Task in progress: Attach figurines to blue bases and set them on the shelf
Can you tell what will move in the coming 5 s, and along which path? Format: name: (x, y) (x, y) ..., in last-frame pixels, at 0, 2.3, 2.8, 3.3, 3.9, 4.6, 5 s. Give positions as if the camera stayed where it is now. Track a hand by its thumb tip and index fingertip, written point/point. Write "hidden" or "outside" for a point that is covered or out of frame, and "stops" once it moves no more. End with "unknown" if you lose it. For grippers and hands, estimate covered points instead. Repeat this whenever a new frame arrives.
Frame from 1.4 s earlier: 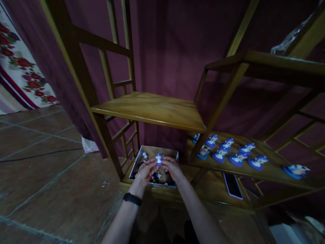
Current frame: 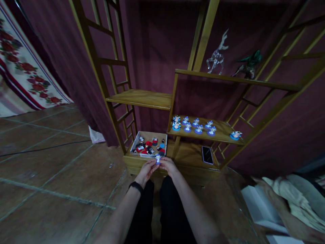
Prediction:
white figurine on dark blue base: (158, 160) (165, 158) (203, 151) (218, 137) (187, 157) (197, 156) (228, 136)
right hand: (158, 161)/(159, 160) (163, 160)/(162, 155) (203, 152)/(202, 147) (222, 136)/(218, 135) (187, 158)/(186, 150) (198, 157)/(196, 149) (228, 137)/(227, 131)

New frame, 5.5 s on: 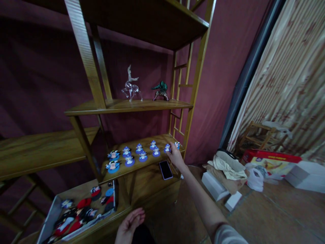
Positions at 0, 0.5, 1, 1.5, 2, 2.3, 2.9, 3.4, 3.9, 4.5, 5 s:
left hand: (140, 217)/(142, 211) (139, 216)/(140, 212) (138, 218)/(139, 213) (138, 217)/(140, 212) (138, 218)/(140, 212) (138, 218)/(140, 212) (138, 217)/(140, 212) (115, 223)/(116, 218) (48, 230)/(37, 231) (29, 227)/(23, 224) (23, 232)/(19, 227)
right hand: (168, 152)/(169, 142) (166, 152)/(170, 144) (167, 152)/(171, 144) (168, 153)/(172, 149) (168, 152)/(172, 147) (167, 151)/(171, 147) (167, 151)/(171, 148) (152, 192)/(149, 186) (95, 202)/(92, 204) (87, 202)/(82, 204) (89, 213)/(88, 212)

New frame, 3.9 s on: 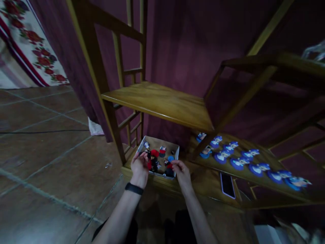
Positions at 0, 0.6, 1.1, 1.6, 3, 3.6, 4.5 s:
left hand: (144, 158)/(139, 153) (137, 147)/(135, 143) (134, 147)/(133, 143) (135, 146)/(133, 142) (134, 146)/(133, 141) stops
right hand: (174, 165)/(171, 164) (162, 155)/(158, 153) (159, 163)/(158, 161) (162, 166)/(157, 167) (161, 165)/(162, 164) (163, 157)/(162, 157) (146, 160)/(145, 155)

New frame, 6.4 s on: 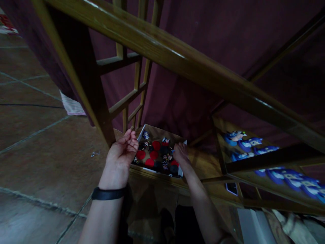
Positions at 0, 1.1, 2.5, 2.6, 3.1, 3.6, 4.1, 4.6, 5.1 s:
light blue round base: hidden (155, 137) (166, 142) (166, 142) (165, 143) (164, 146) (166, 149) (170, 144) (166, 150)
small white figurine with dark trim: hidden hidden (175, 143) (175, 142) (171, 144) (167, 145) (163, 142) (169, 148) (165, 144)
left hand: (132, 137)/(131, 130) (151, 141)/(150, 135) (169, 144)/(165, 142) (169, 144)/(165, 142) (167, 145)/(164, 143) (164, 148)/(161, 145) (162, 147)/(160, 144) (166, 147)/(166, 142) (163, 146)/(162, 144)
right hand: (176, 150)/(175, 148) (175, 156)/(175, 150) (171, 142)/(171, 141) (171, 142)/(171, 141) (171, 145)/(168, 142) (169, 149)/(163, 145) (173, 144)/(171, 139) (174, 148)/(171, 144) (168, 148)/(166, 146)

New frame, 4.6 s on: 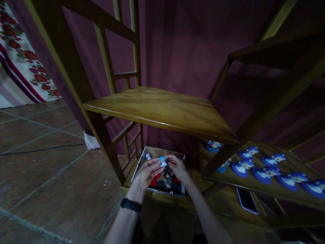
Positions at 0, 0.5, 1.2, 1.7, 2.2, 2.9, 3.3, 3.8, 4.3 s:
light blue round base: (162, 160) (160, 165) (162, 164) (163, 165) (162, 162) (163, 153) (164, 155) (166, 156) (163, 161)
small white figurine with dark trim: (164, 163) (161, 161) (162, 158) (162, 158) (163, 159) (166, 157) (165, 160) (167, 161) (161, 158)
left hand: (161, 163)/(161, 159) (159, 163)/(158, 161) (160, 162)/(160, 159) (161, 163)/(160, 160) (165, 164)/(162, 159) (162, 157)/(159, 149) (164, 158)/(163, 154) (166, 159)/(166, 155) (161, 160)/(160, 159)
right hand: (167, 163)/(164, 160) (163, 164)/(162, 162) (165, 160)/(165, 160) (165, 162)/(166, 161) (165, 162)/(166, 159) (168, 159)/(166, 154) (167, 156)/(167, 158) (167, 159)/(170, 160) (169, 153)/(168, 156)

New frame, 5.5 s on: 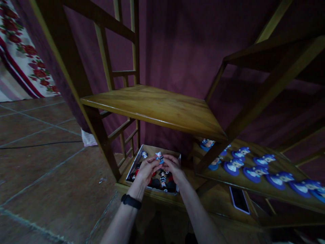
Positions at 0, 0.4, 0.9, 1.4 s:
light blue round base: (160, 161) (162, 161) (161, 154) (161, 163)

